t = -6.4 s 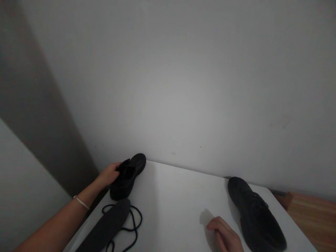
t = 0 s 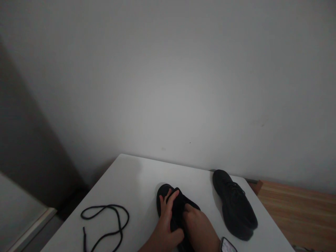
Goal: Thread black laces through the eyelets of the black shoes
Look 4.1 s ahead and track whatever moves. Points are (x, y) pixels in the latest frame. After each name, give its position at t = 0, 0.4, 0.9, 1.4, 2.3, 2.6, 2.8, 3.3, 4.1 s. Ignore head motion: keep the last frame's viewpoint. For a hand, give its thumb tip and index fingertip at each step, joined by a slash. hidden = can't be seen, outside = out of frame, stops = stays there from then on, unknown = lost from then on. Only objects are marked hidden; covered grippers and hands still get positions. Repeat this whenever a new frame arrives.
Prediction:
black shoe: (180, 213) (180, 214) (186, 222) (185, 221) (183, 218) (182, 217) (180, 211) (180, 206) (182, 222)
left hand: (175, 238)/(177, 194) (177, 236)/(177, 193) (178, 236)/(177, 194) (176, 235)/(177, 194) (176, 234)/(177, 194) (175, 235)/(178, 194) (172, 237)/(177, 194) (173, 236)/(179, 194) (171, 226)/(178, 211)
right hand: (190, 219)/(181, 221) (190, 225)/(179, 227) (220, 243)/outside (207, 238)/(204, 248) (199, 241)/(189, 245) unknown

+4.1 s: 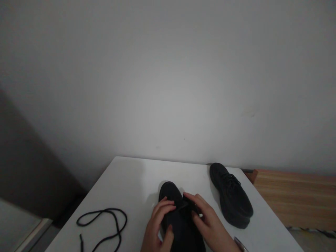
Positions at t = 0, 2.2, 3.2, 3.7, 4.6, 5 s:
black shoe: (180, 218) (168, 208) (169, 217) (170, 211) (169, 218) (169, 218)
black shoelace: (107, 224) (107, 224) (107, 224) (107, 224) (107, 224) (105, 235)
left hand: (169, 223)/(174, 208) (156, 215)/(158, 199) (156, 216)/(159, 200) (158, 217)/(165, 206) outside/(90, 242) outside
right hand: (192, 212)/(183, 195) outside/(155, 251) outside outside (184, 224)/(180, 202) (187, 230)/(179, 215)

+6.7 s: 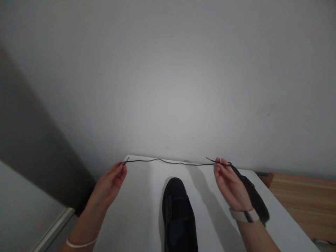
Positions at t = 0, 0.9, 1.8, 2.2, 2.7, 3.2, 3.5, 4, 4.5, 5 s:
black shoelace: (172, 162) (176, 166) (178, 167) (181, 166) (181, 167) (180, 167) (180, 169) (176, 175) (178, 178) (180, 178)
left hand: (121, 169)/(120, 164) (163, 184)/(161, 185) (169, 202)/(166, 199) (168, 199)/(168, 200) (168, 201)/(169, 197) (168, 202)/(169, 197) (171, 200)/(169, 198) (165, 206)/(156, 229) (174, 207)/(173, 199) (175, 207)/(180, 201)
right hand: (222, 165)/(223, 160) (202, 183)/(197, 178) (194, 192)/(195, 191) (194, 195)/(195, 196) (193, 196)/(194, 197) (189, 196)/(191, 196) (187, 199)/(189, 199) (200, 215)/(195, 199) (202, 218)/(202, 227) (201, 216)/(198, 216)

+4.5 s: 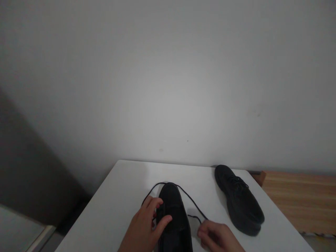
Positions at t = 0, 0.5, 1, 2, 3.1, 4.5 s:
black shoelace: (172, 183) (173, 183) (174, 182) (173, 183) (169, 184) (170, 176)
left hand: (167, 215)/(166, 206) (169, 215)/(174, 208) (177, 204)/(182, 207) (171, 204)/(169, 199) (169, 201)/(174, 200) (172, 175)/(171, 179)
right hand: (197, 224)/(198, 234) (196, 221)/(193, 221) (189, 205)/(188, 206) (173, 202)/(167, 203) (173, 206)/(170, 198) (175, 210)/(170, 210)

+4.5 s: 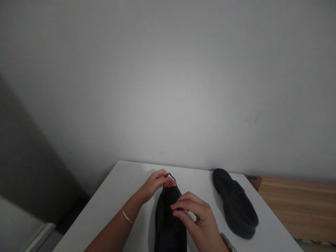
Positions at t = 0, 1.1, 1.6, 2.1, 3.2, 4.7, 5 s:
black shoelace: (170, 178) (187, 209) (185, 210) (182, 211) (178, 187) (179, 200) (179, 200)
left hand: (171, 177)/(170, 181) (172, 242)/(175, 194) unknown
right hand: (173, 210)/(169, 210) (200, 181)/(194, 191) unknown

